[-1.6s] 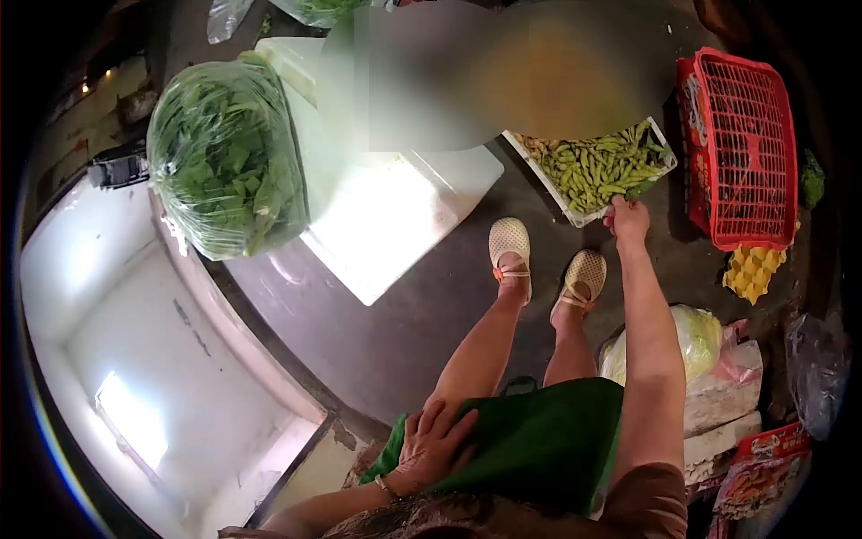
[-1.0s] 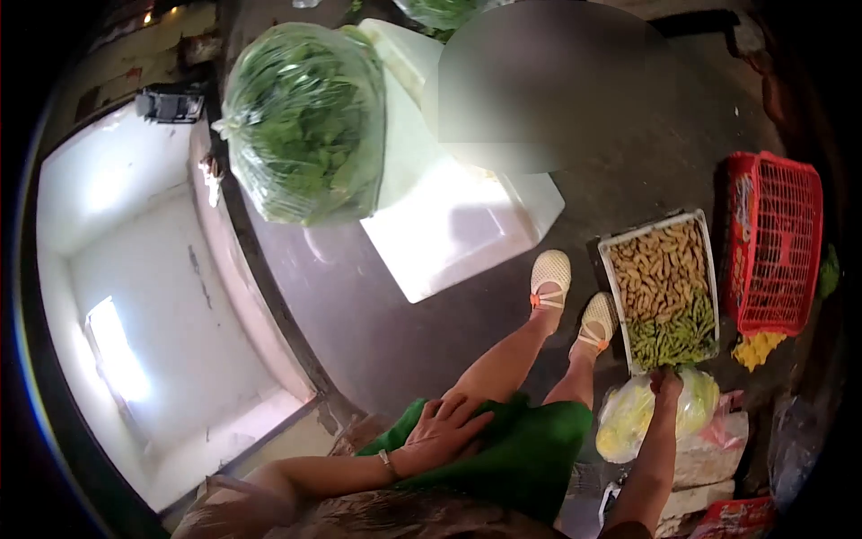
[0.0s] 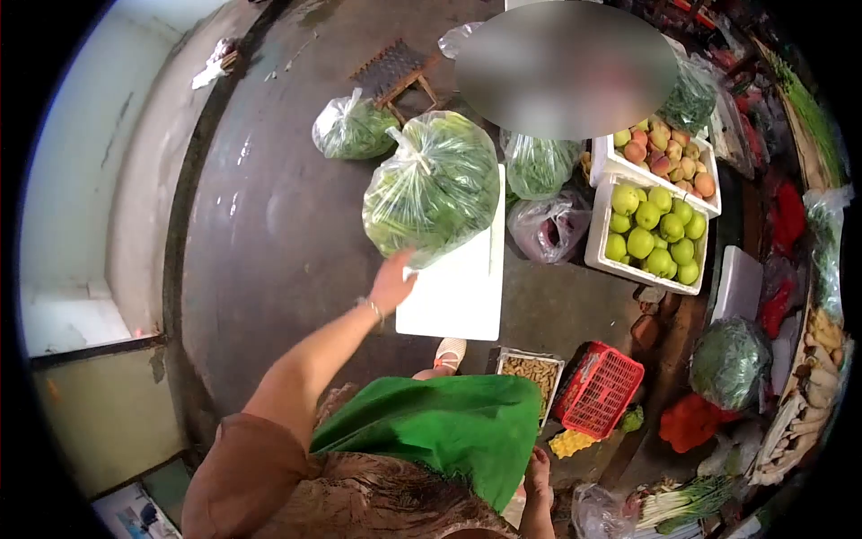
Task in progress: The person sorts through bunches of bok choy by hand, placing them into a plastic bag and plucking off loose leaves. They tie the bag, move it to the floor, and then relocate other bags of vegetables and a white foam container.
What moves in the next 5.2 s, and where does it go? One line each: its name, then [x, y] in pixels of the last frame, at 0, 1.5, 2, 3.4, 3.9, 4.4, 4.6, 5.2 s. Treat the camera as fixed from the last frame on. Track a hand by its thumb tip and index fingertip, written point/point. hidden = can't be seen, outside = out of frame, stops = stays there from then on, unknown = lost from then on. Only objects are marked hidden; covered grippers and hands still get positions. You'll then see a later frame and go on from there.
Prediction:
clear bag of dark leafy greens: [431, 186] [452, 198] [459, 195] [742, 291] [732, 284] [745, 279] stops
left hand: [417, 278]/[412, 252] [443, 205]/[437, 198] [451, 207]/[448, 203] [772, 307]/[769, 311] [754, 287]/[760, 292] [693, 292]/[693, 290] [684, 288]/[683, 283] [549, 277]/[550, 267]
right hand: [528, 449]/[527, 446] [649, 368]/[643, 367] [659, 342]/[653, 343] [752, 310]/[751, 301] [739, 310]/[737, 298] [765, 284]/[759, 281] [765, 283]/[758, 282] [658, 276]/[652, 275]

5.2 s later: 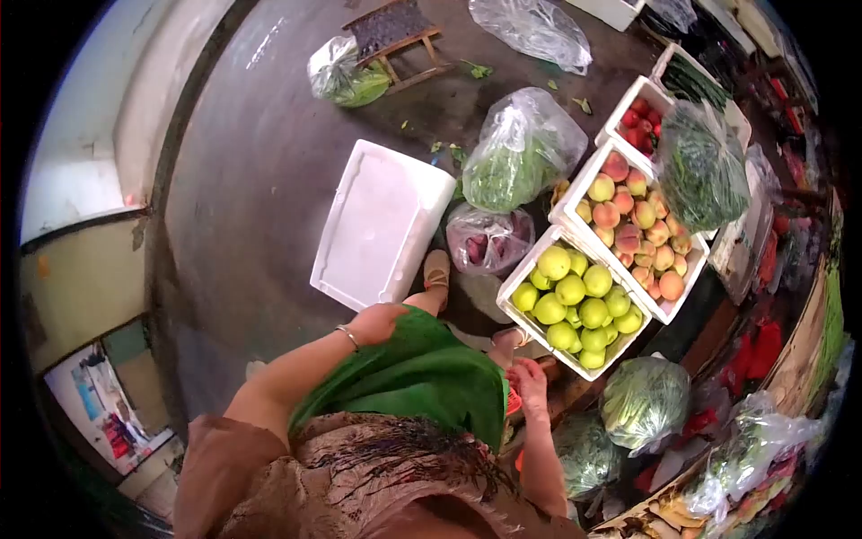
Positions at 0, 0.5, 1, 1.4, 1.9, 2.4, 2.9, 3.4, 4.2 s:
white lidded foam box: [381, 226] [381, 226] [376, 226] [377, 232] [352, 293] [340, 308] stops
left hand: [393, 323]/[405, 311] [415, 355]/[413, 327] [420, 364]/[415, 339] [418, 359]/[412, 336] [419, 358]/[415, 334] [410, 332]/[401, 303] [367, 258]/[363, 233] [311, 192]/[315, 178] [306, 186]/[312, 173]
right hand: [517, 366]/[517, 359] [490, 281]/[492, 270] [426, 174]/[439, 154] [407, 186]/[422, 176] [387, 280]/[392, 260] [419, 266]/[420, 256] [401, 186]/[405, 180] [331, 70]/[336, 55] [319, 89]/[327, 89]

